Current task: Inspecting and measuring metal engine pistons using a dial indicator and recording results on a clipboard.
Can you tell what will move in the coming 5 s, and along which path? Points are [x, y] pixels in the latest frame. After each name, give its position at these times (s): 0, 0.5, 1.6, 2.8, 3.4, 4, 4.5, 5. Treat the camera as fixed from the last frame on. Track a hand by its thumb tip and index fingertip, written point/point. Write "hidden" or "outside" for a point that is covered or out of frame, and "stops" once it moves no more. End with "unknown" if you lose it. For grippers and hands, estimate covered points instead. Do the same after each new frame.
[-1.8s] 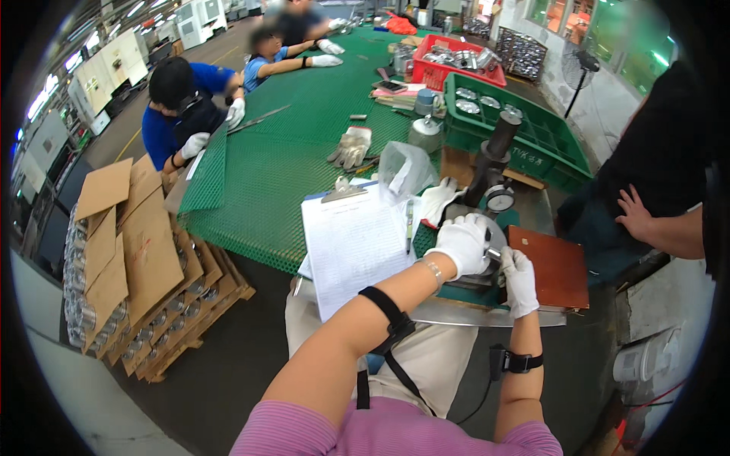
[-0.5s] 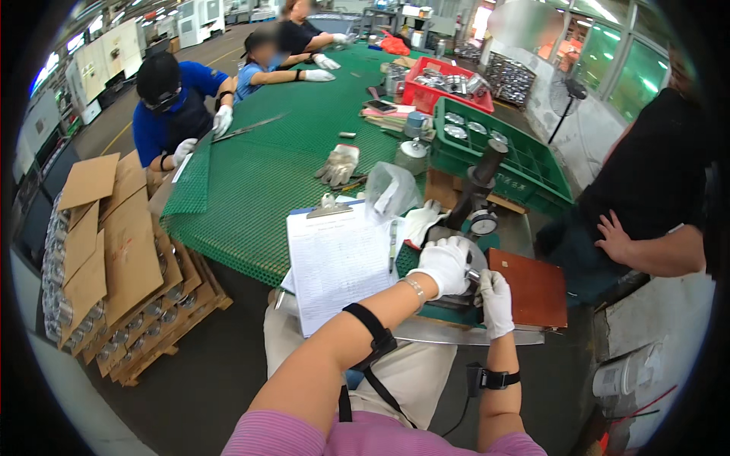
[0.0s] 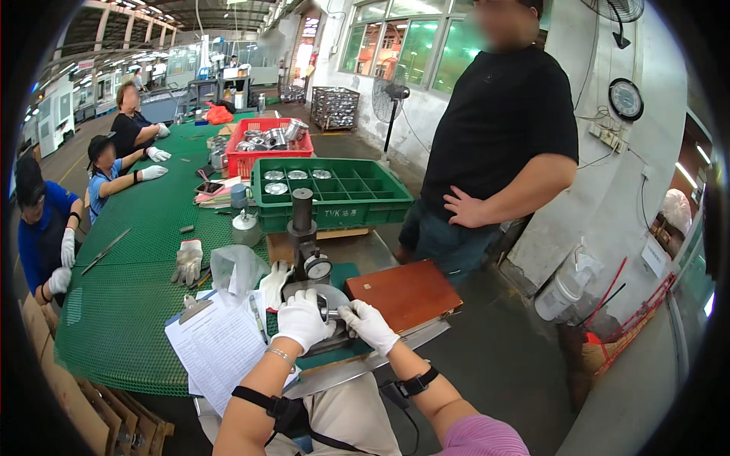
steel cylindrical pin: [332, 313] [333, 314] [336, 311] [313, 309] [313, 308] stops
left hand: [333, 322]/[315, 299] [333, 324]/[313, 297] [331, 323]/[315, 295] [324, 334]/[304, 320] [314, 324]/[304, 319] [310, 322]/[302, 316] [312, 324]/[302, 315] [319, 319]/[300, 284]
right hand: [340, 310]/[342, 316] [342, 310]/[343, 316] [334, 317]/[344, 322] [328, 323]/[327, 307] [323, 318]/[327, 309] [319, 314]/[322, 307] [320, 313]/[323, 306] [321, 294]/[324, 295]

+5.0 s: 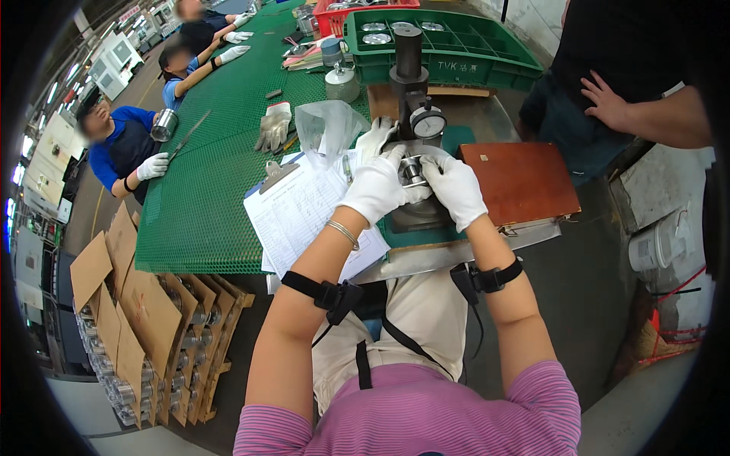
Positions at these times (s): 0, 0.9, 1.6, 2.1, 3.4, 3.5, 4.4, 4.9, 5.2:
silver metal piston: [412, 171] [409, 169] [418, 161] [417, 160] [418, 161] [418, 161] [426, 168] stops
steel cylindrical pin: [413, 170] [411, 170] [420, 161] [421, 160] [420, 160] [420, 160] [430, 187] stops
left hand: [420, 190]/[402, 145] [416, 188]/[397, 152] [425, 181]/[403, 148] [417, 180]/[403, 146] [414, 179]/[403, 143] [414, 179]/[403, 143] [414, 157]/[413, 154] [437, 163]/[417, 155] [436, 163]/[417, 154]
right hand: [426, 160]/[429, 161] [428, 159]/[434, 170] [437, 153]/[438, 155] [437, 156]/[438, 156] [437, 155]/[437, 155] [438, 155]/[438, 156] [434, 195]/[434, 194] [423, 206]/[428, 190] [418, 202]/[428, 184]

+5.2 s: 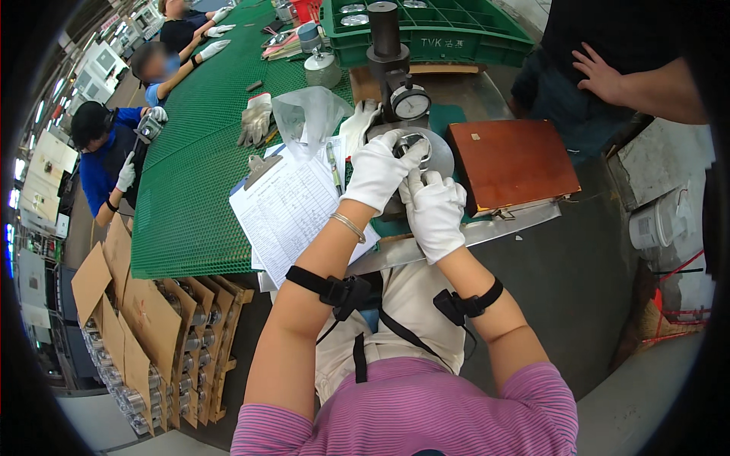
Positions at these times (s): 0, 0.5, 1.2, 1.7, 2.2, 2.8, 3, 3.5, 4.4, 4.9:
silver metal piston: [413, 148] [414, 150] [406, 150] [407, 145] [407, 146] [408, 145] [408, 147] [409, 143] [382, 212] [338, 252]
steel cylindrical pin: [415, 172] [417, 174] [407, 150] [409, 144] [410, 145] [410, 144] [410, 146] [410, 140] hidden hidden
left hand: [424, 147]/[404, 137] [429, 146]/[408, 137] [416, 168]/[386, 137] [405, 162]/[389, 126] [404, 165]/[391, 126] [403, 163]/[392, 126] [402, 163]/[392, 127] [405, 161]/[393, 123] [364, 216]/[371, 184] [334, 258]/[339, 226]
right hand: [407, 189]/[417, 169] [401, 187]/[412, 172] [435, 145]/[437, 146] [430, 140]/[430, 140] [430, 142]/[430, 142] [430, 141]/[430, 142] [430, 143]/[429, 145] [429, 139]/[429, 142] [394, 177]/[400, 198] [342, 223]/[339, 240]

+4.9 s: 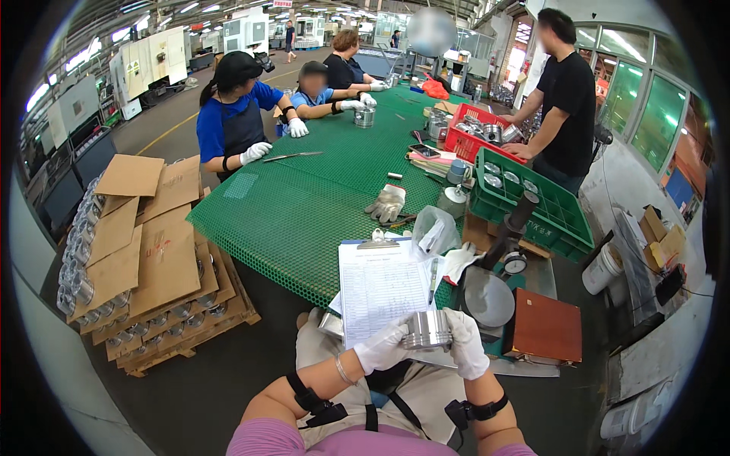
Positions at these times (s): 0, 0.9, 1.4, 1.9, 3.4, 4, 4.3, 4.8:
silver metal piston: [425, 329] [428, 336] [382, 313] [396, 310] [458, 350] [457, 338] [497, 334] [576, 236]
steel cylindrical pin: hidden [454, 331] [493, 304] [499, 304] stops
left hand: [420, 332]/[430, 314] [410, 328]/[430, 317] [364, 308]/[384, 298] [371, 300]/[409, 301] [452, 367]/[465, 306] [454, 340]/[452, 293] [496, 349]/[486, 302] [423, 279]/[397, 249]
right hand: [447, 311]/[434, 321] [458, 310]/[453, 325] [502, 292]/[507, 305] [500, 292]/[513, 302] [479, 352]/[471, 325] [463, 369]/[493, 323] [457, 363]/[528, 326] [565, 236]/[585, 227]

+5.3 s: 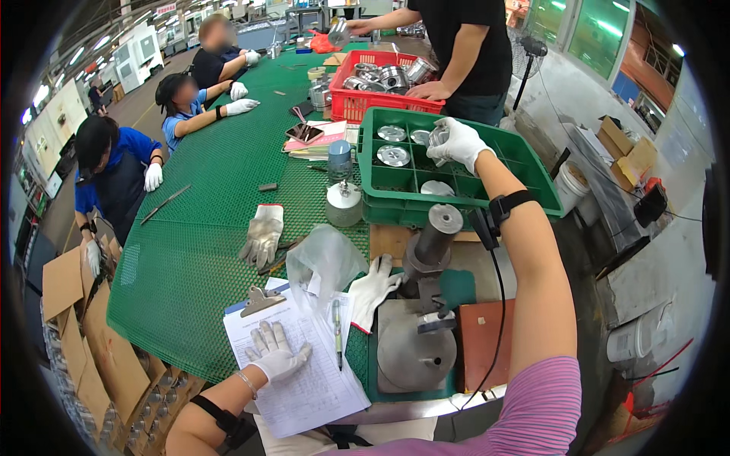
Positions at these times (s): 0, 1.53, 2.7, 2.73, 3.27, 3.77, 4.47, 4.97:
steel cylindrical pin: [430, 360] [434, 351] hidden hidden hidden hidden [345, 262] [345, 262]
green pen: [338, 333] [338, 333] [338, 333] [338, 333] [338, 333] [337, 324] [336, 313] [326, 324]
left hand: [311, 348]/[272, 326] [296, 330]/[286, 307] unknown
right hand: [428, 155]/[434, 129] [418, 357]/[433, 338] [323, 267]/[330, 247] [327, 264]/[332, 242] [333, 222]/[341, 223] [340, 234]/[347, 227] [346, 329]/[349, 323] [305, 334]/[314, 330]

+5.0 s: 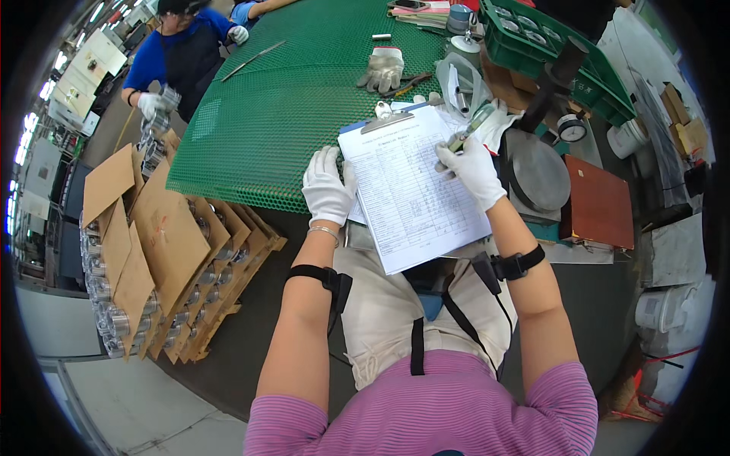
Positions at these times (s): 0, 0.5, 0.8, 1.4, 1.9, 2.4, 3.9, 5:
green pen: [468, 131] [456, 133] [454, 132] [454, 132] [456, 132] [458, 132] [452, 135] [480, 145]
left hand: [348, 164]/[332, 150] [343, 169]/[337, 160] [343, 171]/[339, 162] [341, 171]/[338, 162] [341, 174]/[338, 163] [342, 173]/[338, 162] [342, 174]/[339, 163] [337, 167]/[335, 157]
right hand: [436, 148]/[442, 150] [418, 133]/[429, 139] [423, 137]/[435, 146] [424, 139]/[434, 145] [424, 138]/[434, 145] [427, 137]/[437, 143] [434, 120]/[434, 134] [466, 153]/[450, 174]

